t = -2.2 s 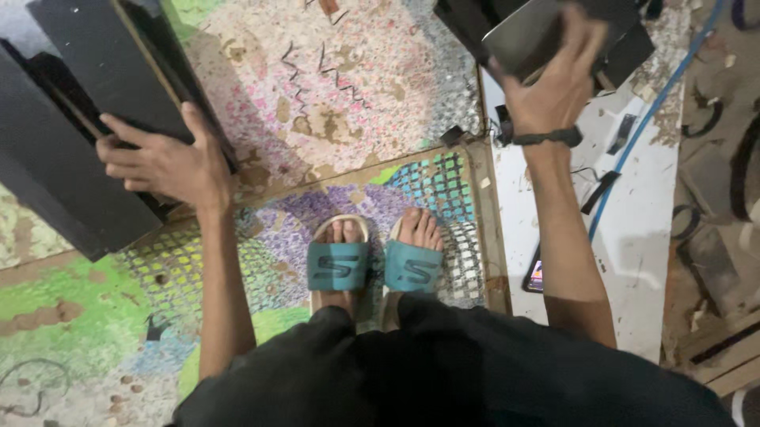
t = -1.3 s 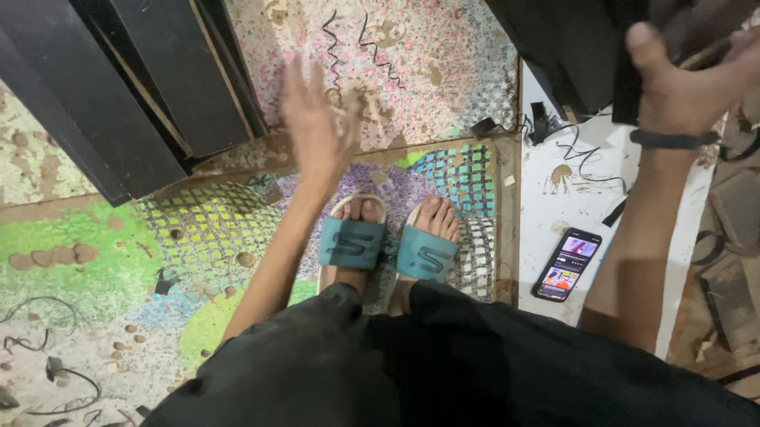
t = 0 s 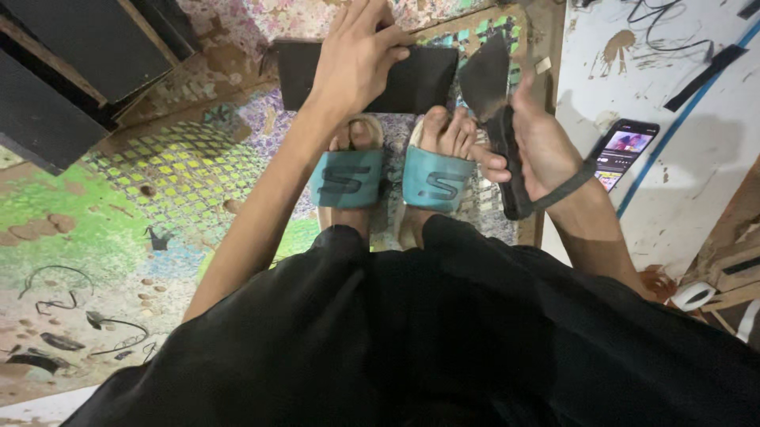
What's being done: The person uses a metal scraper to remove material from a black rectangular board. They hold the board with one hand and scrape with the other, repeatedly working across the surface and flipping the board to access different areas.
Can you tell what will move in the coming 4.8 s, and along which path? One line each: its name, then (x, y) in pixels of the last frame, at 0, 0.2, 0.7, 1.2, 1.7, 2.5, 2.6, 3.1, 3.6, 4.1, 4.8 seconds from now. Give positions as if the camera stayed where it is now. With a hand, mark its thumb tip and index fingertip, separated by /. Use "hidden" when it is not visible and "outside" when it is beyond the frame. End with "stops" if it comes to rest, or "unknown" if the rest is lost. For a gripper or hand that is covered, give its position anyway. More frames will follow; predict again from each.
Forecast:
metal scraper with black handle: (496, 116) (489, 114) (495, 101) (509, 91) (593, 133) (490, 119) (486, 119) (531, 100) (496, 89) (494, 58) (475, 9)
left hand: (405, 54)/(406, 40) (399, 55)/(407, 40) (405, 68)/(400, 57) (400, 55)/(414, 22) (442, 80)/(468, 47) (412, 17)/outside (430, 52)/(429, 26) (350, 65)/(344, 67) (283, 48)/(266, 34) (288, 71)/(274, 43) (299, 32)/(285, 38)
right hand: (532, 72)/(476, 113) (504, 73)/(479, 116) (488, 56)/(477, 82) (525, 57)/(501, 93) (643, 106)/(599, 132) (534, 81)/(444, 103) (528, 82)/(452, 121) (524, 108)/(509, 73) (469, 93)/(499, 40) (459, 82)/(453, 35) (443, 47)/outside

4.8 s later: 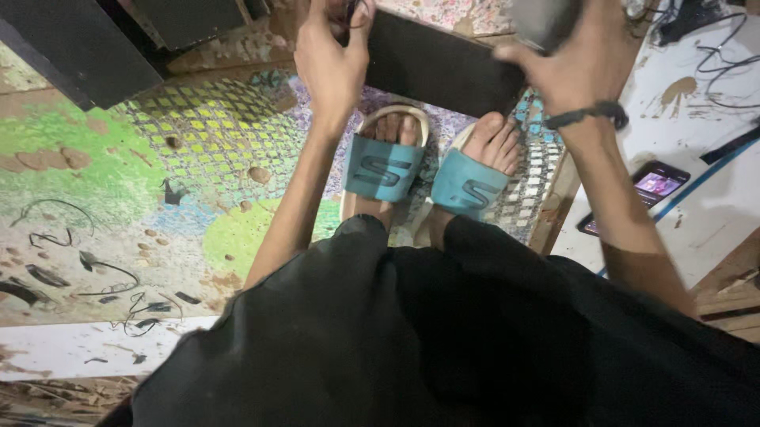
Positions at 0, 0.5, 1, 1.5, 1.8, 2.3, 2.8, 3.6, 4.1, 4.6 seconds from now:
metal scraper with black handle: (551, 26) (568, 91) (596, 141) (549, 126) (564, 108) (574, 95) (630, 57) (595, 65) (572, 70) (569, 78)
black rectangular board: (437, 65) (434, 68) (431, 71) (428, 74) (433, 74) (433, 74) (429, 74) (433, 86) (441, 73) (429, 76)
left hand: (366, 10)/(348, 11) (410, 51)/(389, 50) unknown
right hand: (507, 56)/outside (541, 87)/(592, 52) (648, 108)/(591, 107) (580, 82)/(534, 115) (577, 55)/(545, 105) (565, 34)/(552, 81) (588, 61)/(627, 48) (627, 37)/(634, 44) (564, 81)/(587, 52) (547, 86)/(577, 59)

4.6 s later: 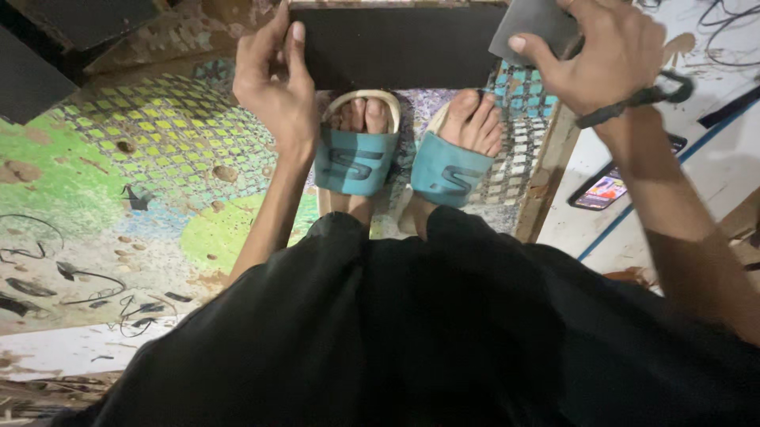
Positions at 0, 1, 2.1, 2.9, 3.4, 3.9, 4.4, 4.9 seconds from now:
metal scraper with black handle: (552, 38) hidden outside outside (576, 27) (656, 80) (606, 79) (591, 70)
black rectangular board: (395, 47) (394, 39) outside outside stops
black rectangular board: hidden hidden outside outside outside outside (412, 64) (428, 64)
left hand: (296, 29)/(280, 7) (287, 22)/outside outside outside outside outside (352, 97)/(354, 9) (336, 92)/(315, 5)
right hand: (528, 49)/(561, 15) (296, 8)/outside outside outside (507, 68)/outside (668, 48)/(627, 67) (564, 66)/(576, 51) (526, 79)/(592, 7)

